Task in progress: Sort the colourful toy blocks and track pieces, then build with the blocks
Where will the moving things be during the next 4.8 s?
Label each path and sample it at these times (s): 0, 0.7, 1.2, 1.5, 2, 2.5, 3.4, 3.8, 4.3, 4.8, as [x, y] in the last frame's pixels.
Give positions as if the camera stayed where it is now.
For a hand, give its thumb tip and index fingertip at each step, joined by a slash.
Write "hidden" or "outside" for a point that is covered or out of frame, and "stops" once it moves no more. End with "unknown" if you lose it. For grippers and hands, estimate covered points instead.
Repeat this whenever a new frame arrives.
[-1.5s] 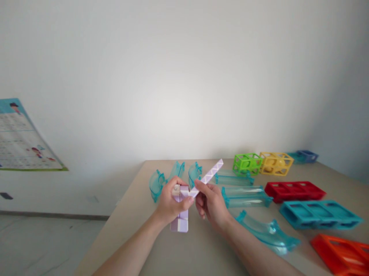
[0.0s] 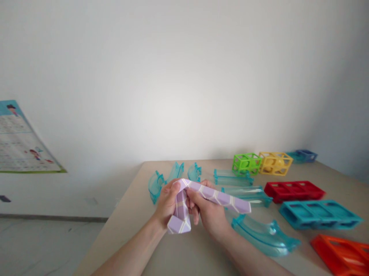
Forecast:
purple and white snake puzzle: [190, 195] [177, 196] [174, 191] [169, 188] [169, 190] [168, 190] [168, 189] [172, 191] [169, 189] [167, 186]
left hand: [179, 181]/[189, 191] [168, 170]/[171, 177] [154, 169]/[183, 172] [144, 171]/[174, 167] [146, 171]/[174, 166] [151, 168]/[178, 168] [155, 165]/[178, 171] [161, 167]/[181, 174] [159, 166]/[180, 174] [152, 168]/[170, 164]
right hand: [190, 188]/[196, 198] [189, 194]/[179, 190] [184, 193]/[185, 186] [183, 194]/[182, 199] [181, 197]/[186, 214] [180, 202]/[186, 218] [183, 205]/[188, 212] [184, 209]/[184, 211] [185, 203]/[174, 200] [182, 199]/[180, 190]

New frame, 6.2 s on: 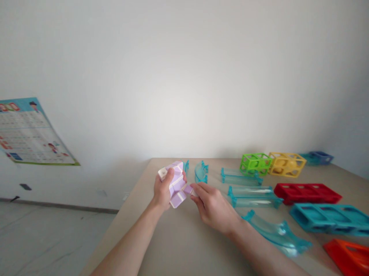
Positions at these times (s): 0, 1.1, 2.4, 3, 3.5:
purple and white snake puzzle: [176, 183] [179, 182] [185, 191] [182, 175] [208, 184]
left hand: [172, 167]/[181, 166] [162, 169]/[183, 166] [172, 169]/[202, 180] [168, 168]/[181, 162] [196, 187]/[201, 172]
right hand: [195, 196]/[188, 192] [192, 190]/[191, 187] [199, 191]/[199, 171] [191, 194]/[188, 180] [214, 176]/[222, 169]

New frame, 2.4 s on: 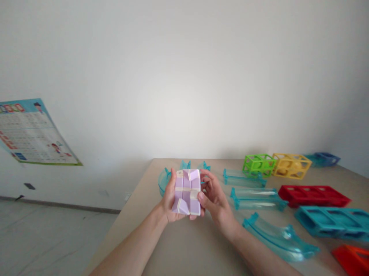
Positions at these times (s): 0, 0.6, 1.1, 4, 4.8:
purple and white snake puzzle: [187, 192] [184, 176] [210, 185] [215, 222] [215, 222]
curved clear teal track: [163, 182] [163, 182] [163, 182] [163, 182] [172, 180]
left hand: [174, 170]/[204, 181] [170, 169]/[183, 163] [198, 188]/[203, 173] [152, 172]/[154, 171] [170, 173]/[170, 177]
right hand: [202, 192]/[201, 172] [194, 195]/[190, 182] [216, 177]/[224, 170] unknown

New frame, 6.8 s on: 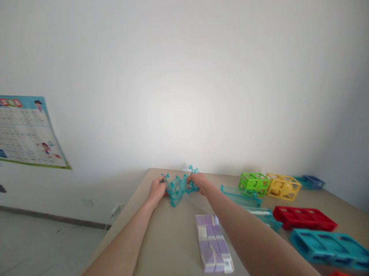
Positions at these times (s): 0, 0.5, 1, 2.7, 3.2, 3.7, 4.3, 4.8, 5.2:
curved clear teal track: [172, 191] [175, 193] [177, 188] [178, 183] stops
straight clear teal track: [180, 186] [181, 187] [188, 183] hidden hidden hidden hidden hidden hidden
curved clear teal track: [193, 182] [196, 184] [201, 186] hidden hidden hidden hidden hidden hidden
bunch of straight clear teal tracks: [250, 209] [250, 209] [250, 209] [203, 191] [212, 194] [212, 194] [210, 188] [213, 185] [217, 188]
curved clear teal track: [274, 262] [274, 262] [274, 262] [274, 262] [265, 256] [204, 182] hidden hidden hidden
left hand: [166, 183]/[167, 175] [172, 179]/[172, 176] [186, 202]/[184, 181] [185, 196]/[180, 172] [182, 187]/[172, 170] [182, 187]/[177, 171] [184, 191]/[179, 172] [183, 191]/[176, 171] [182, 190]/[171, 170]

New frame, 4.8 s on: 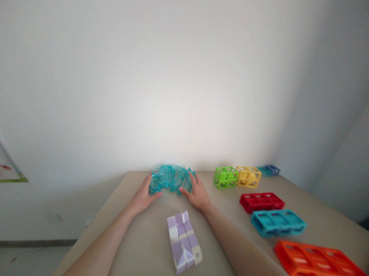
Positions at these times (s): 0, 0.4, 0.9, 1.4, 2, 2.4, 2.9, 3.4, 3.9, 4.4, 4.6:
purple and white snake puzzle: [183, 241] [183, 241] [183, 241] [183, 241] [184, 246] [174, 240] [179, 224] [182, 214] [180, 220] [176, 219] [176, 222]
bunch of straight clear teal tracks: [184, 182] [189, 185] stops
left hand: [160, 191]/[154, 172] [159, 191]/[148, 171] [167, 196]/[167, 175] [161, 196]/[162, 189] [184, 227]/[177, 225] [182, 221]/[181, 217] [182, 212]/[183, 203] [184, 208]/[181, 195] [183, 205]/[183, 196] [179, 205]/[181, 202] [177, 208]/[181, 207]
right hand: [181, 188]/[190, 173] [189, 191]/[197, 176] [194, 188]/[200, 175] [198, 189]/[202, 176] [188, 228]/[183, 220] [190, 208]/[189, 213] [187, 211]/[184, 206] [185, 205]/[189, 189] [182, 207]/[183, 214] unknown

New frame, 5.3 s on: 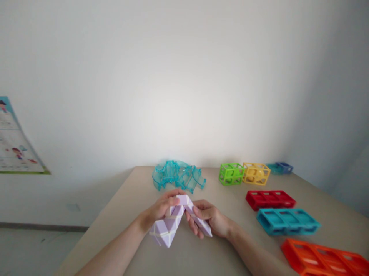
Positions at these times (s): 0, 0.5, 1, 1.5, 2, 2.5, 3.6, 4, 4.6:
purple and white snake puzzle: [178, 213] [181, 209] [180, 211] [184, 213] [183, 204] [187, 206] [188, 207] [189, 211] [196, 189]
left hand: [180, 201]/[185, 202] [182, 194]/[186, 196] [186, 200]/[188, 200] [186, 208]/[189, 207] [183, 193]/[189, 195] [184, 196]/[194, 198] [187, 195]/[194, 195] [188, 202]/[196, 211] [171, 181]/[190, 190]
right hand: [193, 207]/[189, 220] [193, 197]/[190, 212] [191, 198]/[193, 215] [192, 201]/[195, 224] [196, 194]/[194, 197] [198, 192]/[188, 197] [193, 195]/[188, 192] [195, 195]/[188, 196] [204, 185]/[198, 189]

